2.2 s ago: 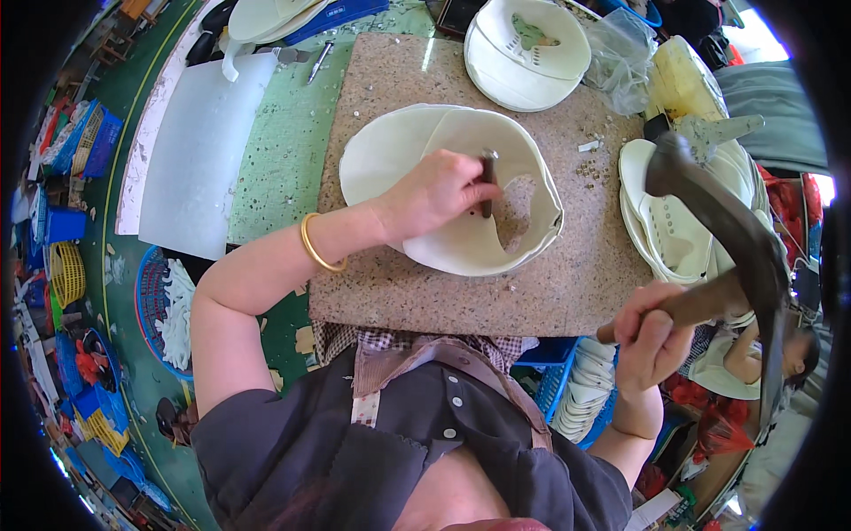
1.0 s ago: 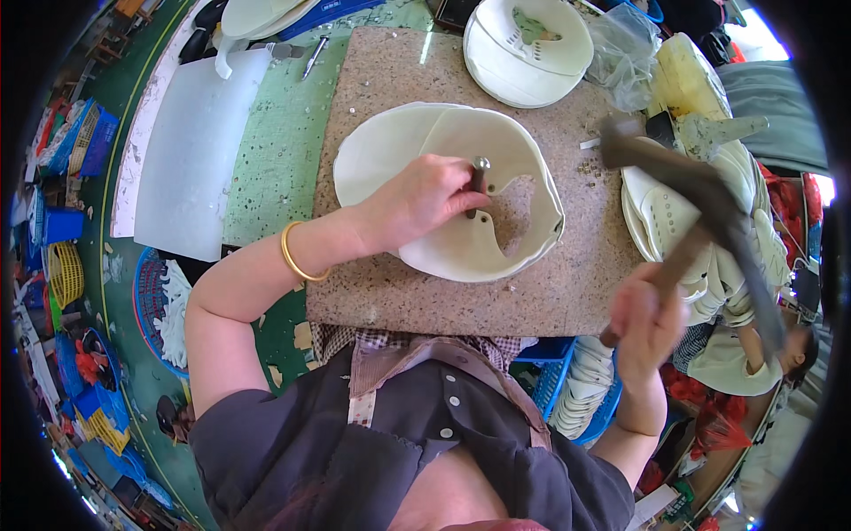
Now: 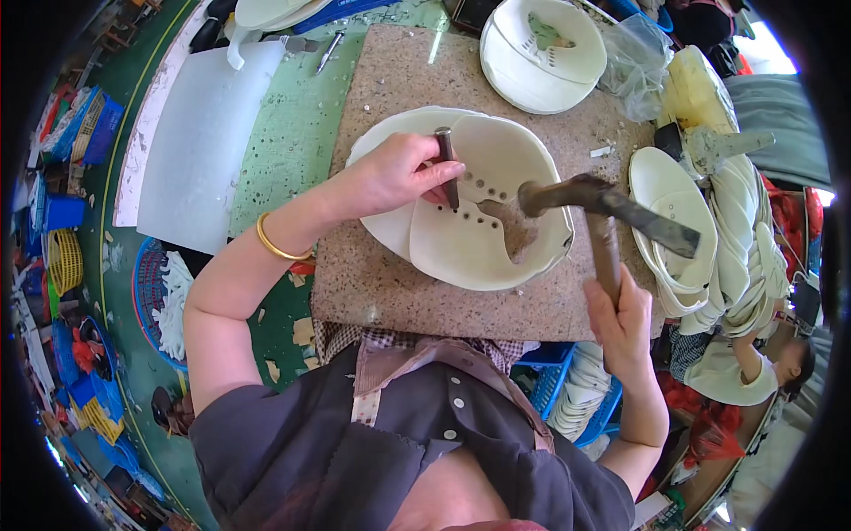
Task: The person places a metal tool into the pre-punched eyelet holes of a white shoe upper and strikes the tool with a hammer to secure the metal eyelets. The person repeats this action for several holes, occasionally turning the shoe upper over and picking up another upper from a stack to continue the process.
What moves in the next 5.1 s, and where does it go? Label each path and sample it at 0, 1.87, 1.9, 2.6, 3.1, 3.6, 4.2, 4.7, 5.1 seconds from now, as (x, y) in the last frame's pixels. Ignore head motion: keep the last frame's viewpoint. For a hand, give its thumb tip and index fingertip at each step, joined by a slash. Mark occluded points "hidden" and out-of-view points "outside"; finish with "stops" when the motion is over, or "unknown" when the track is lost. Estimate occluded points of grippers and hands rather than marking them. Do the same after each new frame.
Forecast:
claw hammer with wooden handle: (601, 226) (654, 249) (653, 245) (653, 249) (659, 263) (676, 228) (634, 199) (599, 190) (594, 174)
metal eyelet punch: (448, 167) outside outside (372, 10) (502, 144) (514, 154) (492, 136) (478, 125) (487, 128)
white shoe upper: (459, 199) (539, 28) stops
white shoe upper: (277, 11) outside outside (401, 84) (461, 173) stops
left hand: (463, 181)/(456, 179) outside outside outside/(371, 14) (507, 155)/(504, 147) (508, 174)/(507, 163) (496, 157)/(493, 153) (486, 140)/(481, 140) (487, 146)/(481, 139)
right hand: (586, 283)/(598, 285) (631, 279)/(628, 293) (630, 275)/(628, 290) (624, 284)/(616, 298) (624, 304)/(616, 317) (642, 279)/(631, 290) (615, 248)/(614, 259) (589, 242)/(601, 252) (601, 227)/(610, 236)

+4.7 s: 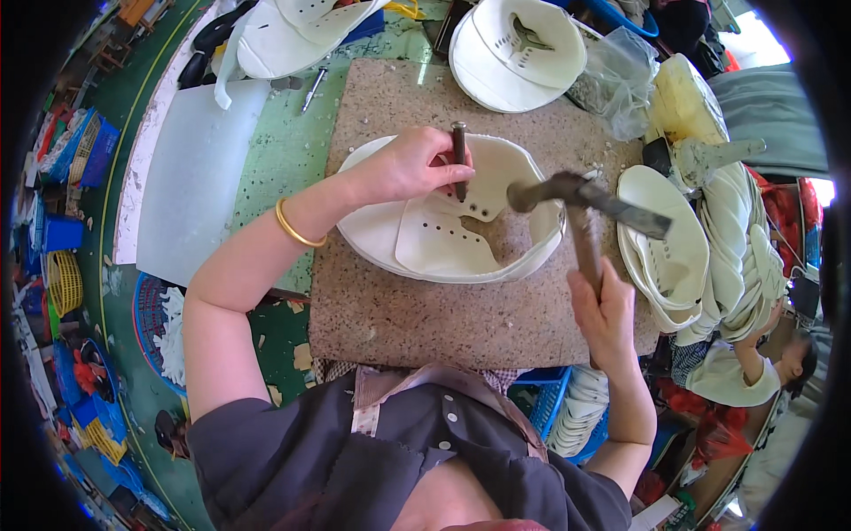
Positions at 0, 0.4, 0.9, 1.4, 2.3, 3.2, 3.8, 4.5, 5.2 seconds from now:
claw hammer with wooden handle: (582, 219) (576, 205) (566, 198) (546, 194) (652, 262) (574, 253) (567, 252) (666, 218) (754, 302)
metal eyelet punch: (460, 161) (469, 164) (451, 147) (454, 169) (464, 207) (475, 220) (451, 190) (431, 202) (447, 211)
left hand: (468, 175)/(463, 175) (469, 182)/(463, 175) (450, 172)/(445, 166) (452, 178)/(440, 170) (477, 225)/(474, 220) (466, 229)/(461, 215) (449, 212)/(440, 208) (444, 219)/(435, 212) (447, 235)/(443, 222)
right hand: (572, 272)/(586, 280) (583, 259)/(593, 266) (565, 256)/(582, 264) (561, 249)/(578, 256) (612, 321)/(606, 327) (571, 312)/(582, 304) (560, 304)/(572, 300) (613, 279)/(602, 289) (656, 326)/(634, 301)

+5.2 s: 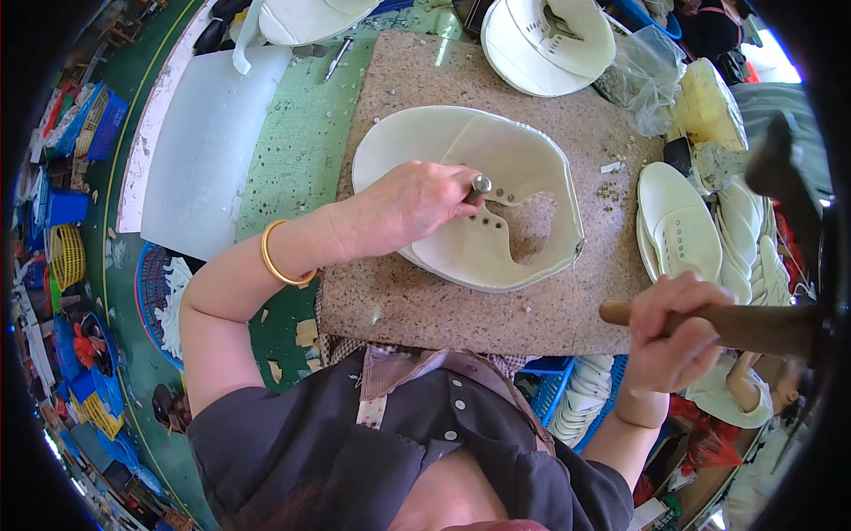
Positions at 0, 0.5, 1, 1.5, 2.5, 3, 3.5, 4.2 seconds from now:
claw hammer with wooden handle: (778, 312) (755, 226) (658, 235) (674, 267) (682, 281) (662, 270) (614, 232) (618, 231)
metal eyelet punch: (476, 190) (444, 175) (470, 137) outside (488, 100) (506, 163) (530, 191) (525, 183)
white shoe upper: (468, 198) (468, 198) (471, 198) (546, 32) stops
white shoe upper with black mark: (316, 16) (316, 16) (316, 16) (316, 16) (490, 183) (473, 192) stops
left hand: (474, 214)/(471, 201) (452, 189)/(445, 186) (479, 133)/(469, 129) outside (502, 116)/(501, 112) (517, 174)/(511, 175) (524, 202)/(518, 186) (519, 203)/(507, 187)
right hand: (688, 325)/(666, 299) (661, 267)/(638, 275) (629, 289)/(626, 301) (651, 293)/(644, 310) (648, 315)/(637, 325) (626, 312)/(619, 321) (611, 286)/(619, 287) (601, 289)/(612, 293)

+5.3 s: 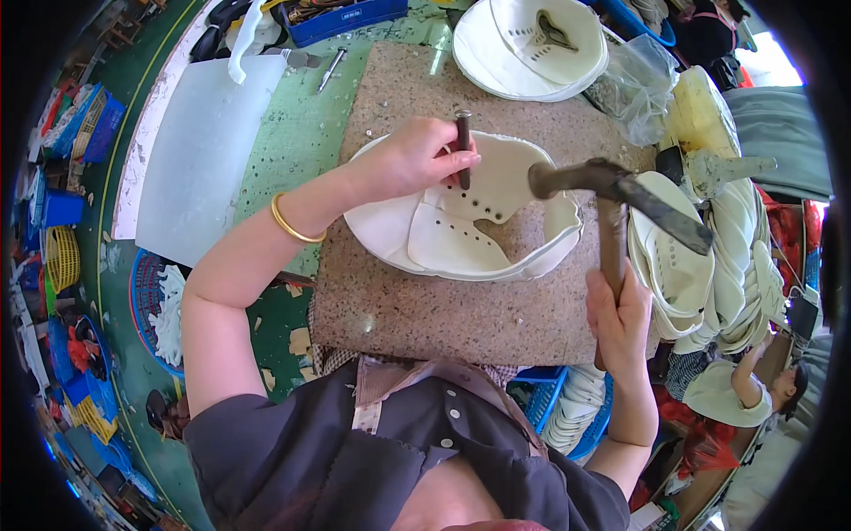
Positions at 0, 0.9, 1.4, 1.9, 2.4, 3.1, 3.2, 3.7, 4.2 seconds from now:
claw hammer with wooden handle: (612, 215) (770, 243) (530, 311) (560, 289) (594, 276) (589, 266) (609, 256) (553, 272) (579, 256)
metal eyelet punch: (464, 150) (467, 164) (468, 167) (480, 211) (466, 200) (451, 198) (455, 201) (441, 192) (443, 191)
white shoe upper with black mark: (463, 207) (463, 207) (456, 215) (455, 219) stops
left hand: (474, 170)/(466, 167) (466, 189)/(463, 175) (484, 203)/(480, 199) (493, 235)/(490, 227) (475, 215)/(469, 214) (465, 211)/(463, 211) (463, 215)/(459, 215) (452, 209)/(437, 212) (448, 218)/(439, 206)
right hand: (589, 276)/(598, 281) (681, 268)/(657, 265) (529, 359)/(542, 358) (556, 347)/(565, 350) (569, 336)/(580, 334) (566, 327)/(578, 326) (577, 316)/(587, 322) (555, 326)/(567, 330) (569, 316)/(580, 315)

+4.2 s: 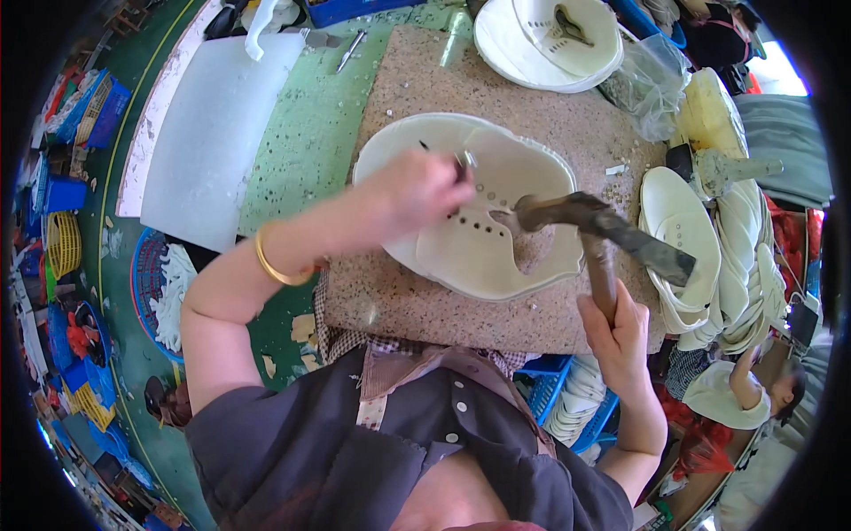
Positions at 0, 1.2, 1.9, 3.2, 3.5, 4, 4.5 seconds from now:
claw hammer with wooden handle: (594, 242) (610, 300) (599, 290) stops
white shoe upper with black mark: (467, 206) (538, 155) (549, 198) (505, 209) (507, 212) (521, 225) (525, 228)
left hand: (466, 198)/(456, 186) (511, 223)/(523, 196) (556, 231)/(564, 191) (514, 195)/(519, 156) (522, 195)/(527, 159) (544, 217)/(544, 180) (542, 228)/(545, 190)
right hand: (585, 301)/(595, 301) (626, 320)/(645, 308) (588, 236)/(611, 215) (607, 213)/(611, 208) (616, 217)/(618, 212) (581, 243)/(589, 223) (572, 251)/(586, 234)

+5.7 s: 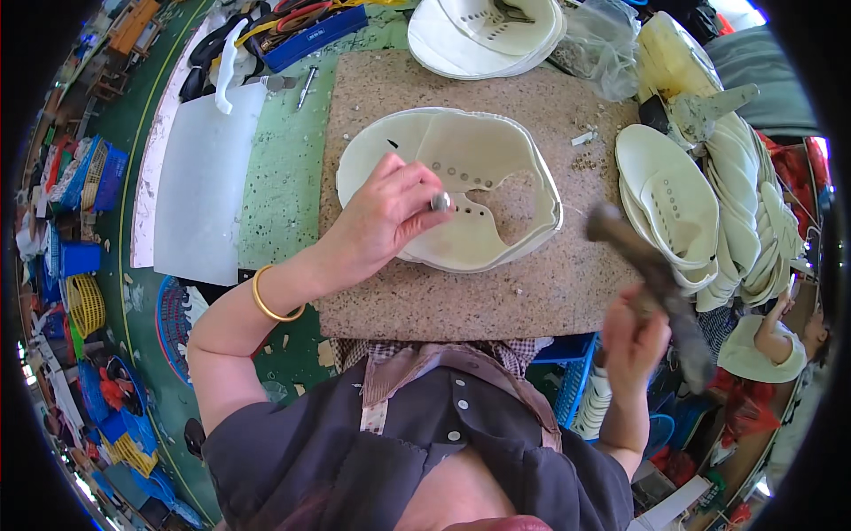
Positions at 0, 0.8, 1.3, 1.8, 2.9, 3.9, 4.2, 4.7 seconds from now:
claw hammer with wooden handle: (649, 281) (540, 269) (709, 251) (646, 283) (597, 280) stops
metal eyelet punch: (439, 203) (473, 180) (494, 195) (458, 170) hidden hidden hidden hidden
white shoe upper with black mark: (449, 189) (447, 193) (441, 194) (447, 188) (482, 26) (407, 89) (457, 103) (449, 94)
stack of white shoe uppers: (488, 33) (488, 33) (488, 33) (488, 33) (488, 33) (418, 89) (455, 97) (445, 77)
small stack of white shoe uppers: (668, 206) (668, 206) (668, 206) (668, 206) (668, 206) (654, 190) (691, 198) (545, 152)
left hand: (442, 212)/(445, 206) (481, 195)/(479, 191) (498, 211)/(486, 201) (468, 179)/(466, 180) outside (386, 21)/(390, 13) (407, 65)/(411, 65) (429, 120)/(437, 112)
right hand: (615, 301)/(619, 287) (534, 291)/(536, 276) (648, 280)/(641, 262) (625, 300)/(629, 301) outside (655, 263)/(665, 246) (716, 193)/(711, 188) (475, 125)/(501, 111)

